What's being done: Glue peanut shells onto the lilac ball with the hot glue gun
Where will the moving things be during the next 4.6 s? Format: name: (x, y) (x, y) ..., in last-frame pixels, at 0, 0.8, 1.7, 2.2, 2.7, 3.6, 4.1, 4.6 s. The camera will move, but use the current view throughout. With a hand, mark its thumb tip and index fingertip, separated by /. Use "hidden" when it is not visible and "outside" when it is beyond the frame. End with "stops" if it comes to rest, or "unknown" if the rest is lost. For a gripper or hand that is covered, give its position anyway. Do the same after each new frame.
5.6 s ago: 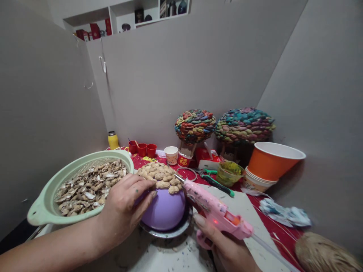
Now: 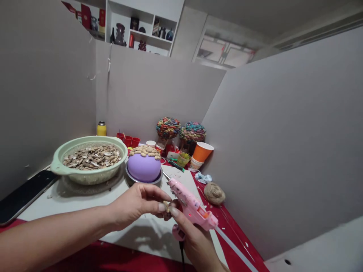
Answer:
pink hot glue gun: (190, 206) (188, 226) (190, 183) (191, 189) (189, 190) (188, 197) hidden hidden
peanut shell piece: (168, 207) (163, 225) (157, 200) (159, 206) (160, 202) (156, 193) (156, 189) (158, 190)
left hand: (170, 211)/(171, 203) (168, 236)/(167, 211) (160, 203)/(156, 197) (160, 209)/(159, 204) (162, 203)/(161, 201) (155, 191)/(155, 192) (155, 189)/(155, 188) (157, 190)/(157, 188)
right hand: (173, 207)/(168, 211) (169, 225)/(169, 236) (179, 181)/(178, 186) (179, 189)/(176, 191) (177, 189)/(175, 195) (175, 198)/(172, 199) unknown

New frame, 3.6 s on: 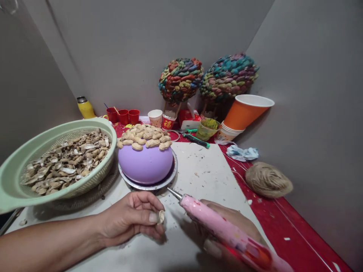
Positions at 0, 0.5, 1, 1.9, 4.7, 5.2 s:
pink hot glue gun: (227, 232) hidden hidden (210, 230) hidden hidden
peanut shell piece: (162, 217) (159, 213) (164, 212) (174, 235) (151, 192) (151, 192)
left hand: (158, 218)/(160, 211) (157, 215)/(159, 208) (162, 215)/(163, 204) (173, 237)/(170, 226) (154, 197)/(143, 190) (154, 198)/(143, 191)

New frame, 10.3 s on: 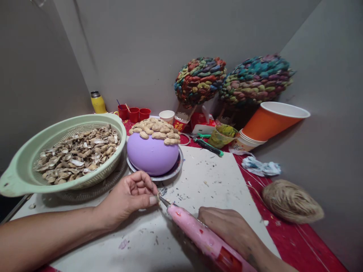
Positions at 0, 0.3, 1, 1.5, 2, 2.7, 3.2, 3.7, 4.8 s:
pink hot glue gun: (205, 238) (205, 239) (204, 240) (204, 239) (206, 239) (210, 236) (211, 183) (206, 190) (206, 190)
peanut shell piece: (158, 196) (157, 195) (157, 192) (157, 191) (157, 193) (155, 193) (138, 192) (132, 135) (149, 138)
left hand: (160, 200)/(149, 190) (159, 198)/(149, 189) (157, 195)/(149, 188) (157, 194)/(149, 187) (157, 195)/(149, 188) (155, 195)/(147, 187) (140, 197)/(128, 184) (136, 147)/(127, 141) (146, 146)/(151, 148)
right hand: (200, 240)/(212, 254) (200, 246)/(208, 255) (194, 232)/(204, 245) (196, 235)/(211, 252) (196, 235)/(217, 251) (206, 232)/(212, 246) (210, 189)/(218, 191) (192, 140)/(186, 132) (156, 137)/(151, 122)

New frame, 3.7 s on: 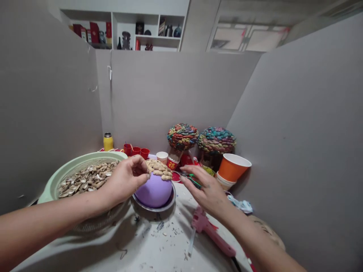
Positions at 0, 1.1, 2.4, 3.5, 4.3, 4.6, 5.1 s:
peanut shell piece: (149, 171) (157, 174) (155, 176) stops
left hand: (151, 178)/(146, 174) (154, 179)/(158, 181) (150, 178)/(154, 180) (152, 176)/(155, 160) stops
right hand: (183, 177)/(180, 172) (160, 174)/(156, 162) (161, 174)/(157, 162) (157, 177)/(156, 164) stops

